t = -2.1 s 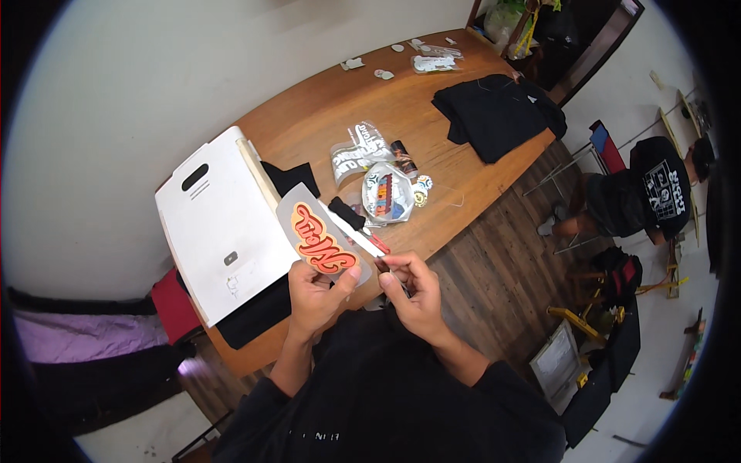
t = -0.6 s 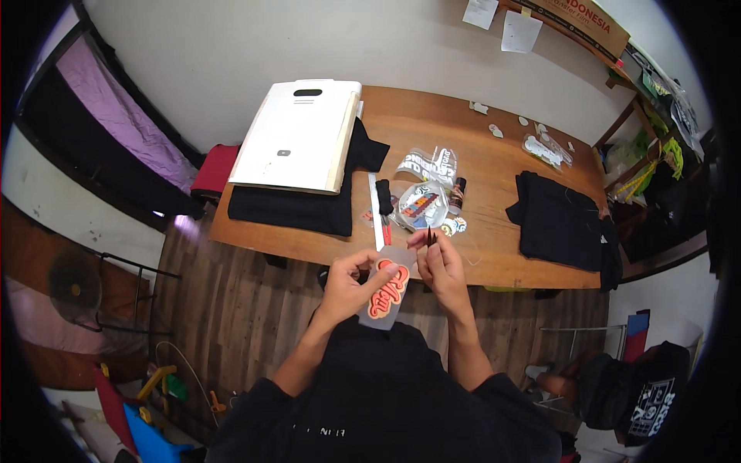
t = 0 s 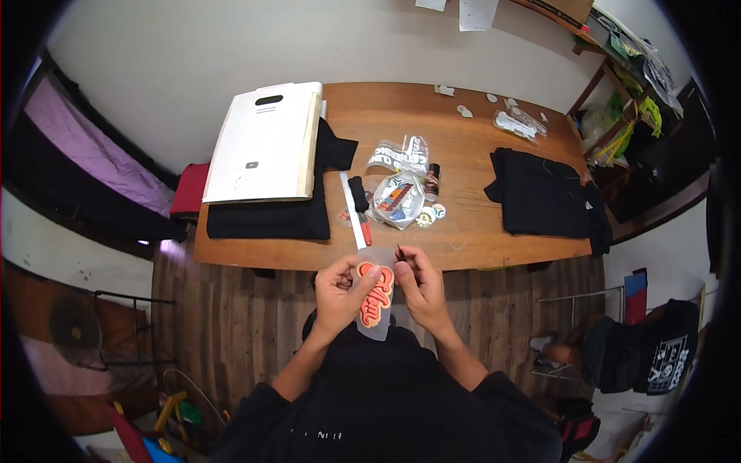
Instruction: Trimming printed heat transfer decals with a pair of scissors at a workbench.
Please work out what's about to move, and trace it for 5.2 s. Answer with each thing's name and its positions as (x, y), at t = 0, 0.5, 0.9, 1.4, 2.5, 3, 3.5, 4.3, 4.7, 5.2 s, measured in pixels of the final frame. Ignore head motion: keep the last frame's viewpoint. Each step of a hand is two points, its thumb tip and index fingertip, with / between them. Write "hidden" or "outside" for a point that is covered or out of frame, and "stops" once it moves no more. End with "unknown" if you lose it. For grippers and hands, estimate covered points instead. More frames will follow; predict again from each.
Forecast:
red and orange Mom decal: (374, 294) (356, 270) (325, 231) (308, 202) (345, 215) (372, 245) (415, 216) stops
small black scissors: (401, 256) (383, 233) (354, 200) (345, 184) (384, 193) (399, 239) (426, 226) (429, 264) (440, 262) (437, 252)
white ruler: (352, 211) (352, 211) (352, 211) (352, 211) (352, 211) (352, 211) (350, 212) (355, 220) (352, 219) (331, 213)
left hand: (370, 267)/(371, 264) (355, 243)/(358, 238) (328, 206)/(333, 203) (317, 182)/(321, 182) (353, 195)/(351, 196) (363, 223)/(364, 222) (362, 225)/(360, 221) (346, 232)/(336, 220) (347, 227)/(337, 217) (346, 225)/(337, 214)
right hand: (392, 265)/(389, 251) (373, 239)/(371, 229) (348, 201)/(347, 196) (337, 187)/(337, 185) (388, 193)/(383, 196) (385, 243)/(383, 240) (413, 220)/(415, 218) (415, 261)/(415, 265) (426, 261)/(425, 265) (425, 250)/(424, 254)

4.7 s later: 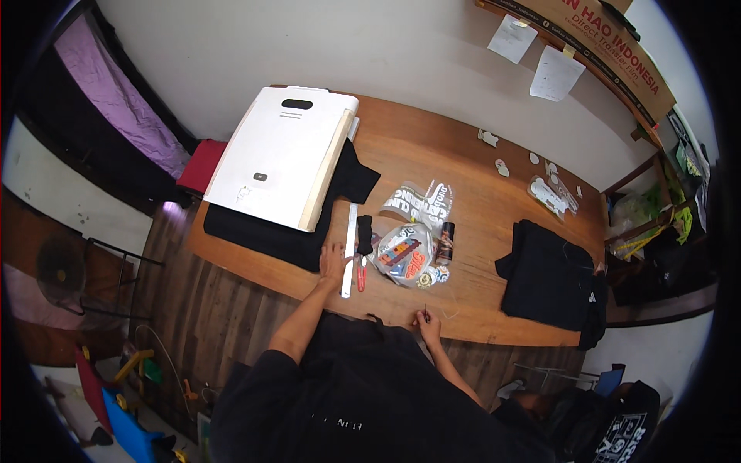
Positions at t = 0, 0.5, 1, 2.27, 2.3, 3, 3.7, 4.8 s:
small black scissors: (426, 315) (426, 307) (428, 307) (435, 244) (441, 246) (432, 276) (403, 274) (386, 273)
multicolored TEACHER decal: (399, 251) (399, 251) (399, 251) (389, 239) (395, 238) (388, 250) (328, 244) (316, 240)
white ruler: (350, 250) (330, 237) (328, 238) (327, 211) stops
left hand: (343, 256)/(335, 243) (342, 253)/(336, 239) (342, 236)/(333, 218) (334, 226)/(336, 224) (332, 226)/(333, 225) (385, 266)/(385, 231) (362, 255)/(366, 240) (354, 257)/(358, 243)
right hand: (413, 310)/(411, 313) (414, 301)/(413, 304) (416, 303)/(414, 306) (409, 235)/(414, 236) (414, 234)/(420, 236) (404, 257)/(412, 258) (398, 276)/(396, 253) (374, 274)/(374, 267)

